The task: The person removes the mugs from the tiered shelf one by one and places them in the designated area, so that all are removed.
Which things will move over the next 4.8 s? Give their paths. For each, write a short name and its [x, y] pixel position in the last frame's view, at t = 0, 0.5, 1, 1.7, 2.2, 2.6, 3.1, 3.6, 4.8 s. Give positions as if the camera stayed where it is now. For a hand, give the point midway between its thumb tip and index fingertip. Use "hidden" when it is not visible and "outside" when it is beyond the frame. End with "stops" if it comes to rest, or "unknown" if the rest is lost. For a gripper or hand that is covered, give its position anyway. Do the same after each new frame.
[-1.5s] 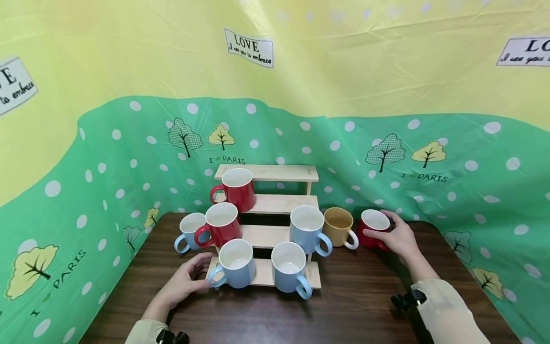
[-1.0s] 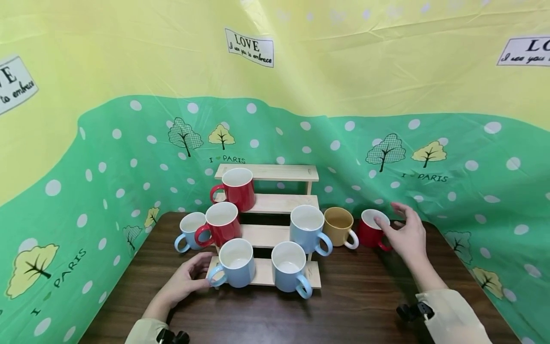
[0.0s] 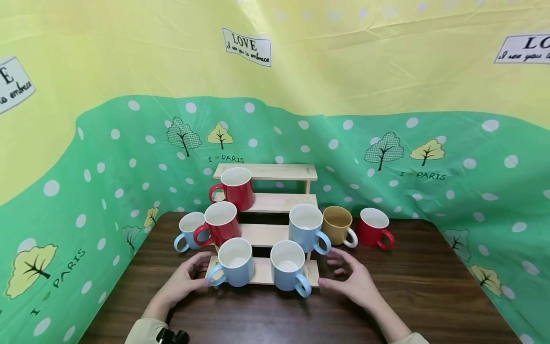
left hand: [220, 267] [220, 267] [220, 267] [224, 270] [198, 252] [184, 204] [214, 179] [238, 176] [249, 180]
right hand: [332, 266] [321, 275] stops

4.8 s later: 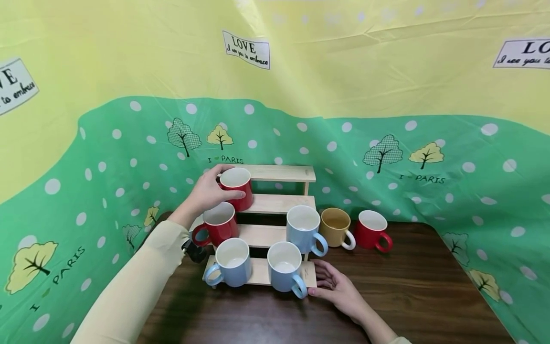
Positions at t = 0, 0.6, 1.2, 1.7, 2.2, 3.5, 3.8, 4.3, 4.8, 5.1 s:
red mug with white interior: [236, 189] [243, 175] [227, 167] [192, 163] [160, 168] [153, 219] [156, 225] [158, 228] stops
left hand: [247, 180] [253, 167] [236, 157] [199, 152] [164, 156] [159, 213] [161, 220] [164, 223] [163, 223] [157, 209]

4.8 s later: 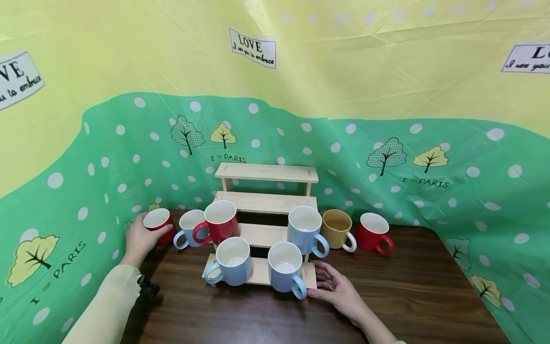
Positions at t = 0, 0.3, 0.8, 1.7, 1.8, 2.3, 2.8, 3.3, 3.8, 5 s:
red mug with white interior: [222, 222] [222, 222] [222, 222] [222, 222] [222, 222] [222, 222] [222, 222] [222, 221] [222, 222] [202, 205]
left hand: [164, 221] [158, 206] [169, 191] [207, 199] [210, 200] [222, 206] [229, 211] [231, 214] [231, 214] [211, 197]

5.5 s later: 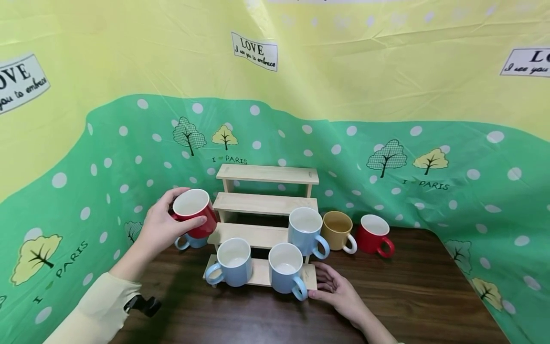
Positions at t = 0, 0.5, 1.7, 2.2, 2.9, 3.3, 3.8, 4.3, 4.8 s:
red mug with white interior: [194, 213] [181, 225] [174, 254] stops
left hand: [204, 204] [190, 217] [182, 247] [183, 248] [184, 249] [184, 249] [183, 250] [184, 249] [179, 239]

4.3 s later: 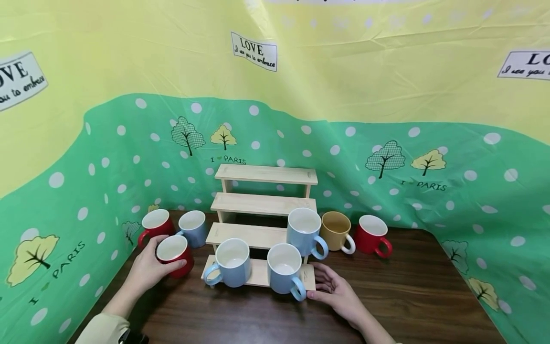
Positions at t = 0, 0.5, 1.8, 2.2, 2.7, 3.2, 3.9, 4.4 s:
left hand: [182, 250] [178, 239] [214, 261] [217, 266] [219, 269] stops

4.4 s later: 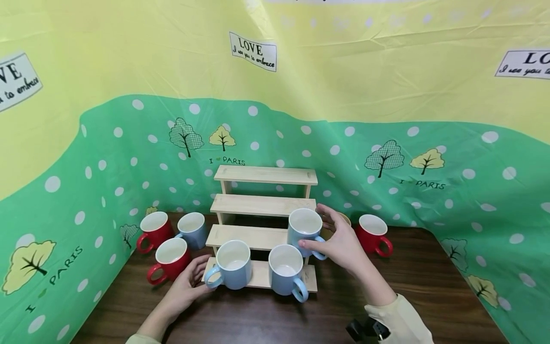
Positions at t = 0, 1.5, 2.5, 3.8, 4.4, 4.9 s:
light blue mug: [305, 231] [310, 231] [336, 228] [350, 250] [347, 257] [344, 260]
right hand: [319, 223] [318, 220] [343, 219] [359, 241] [355, 250] [352, 251]

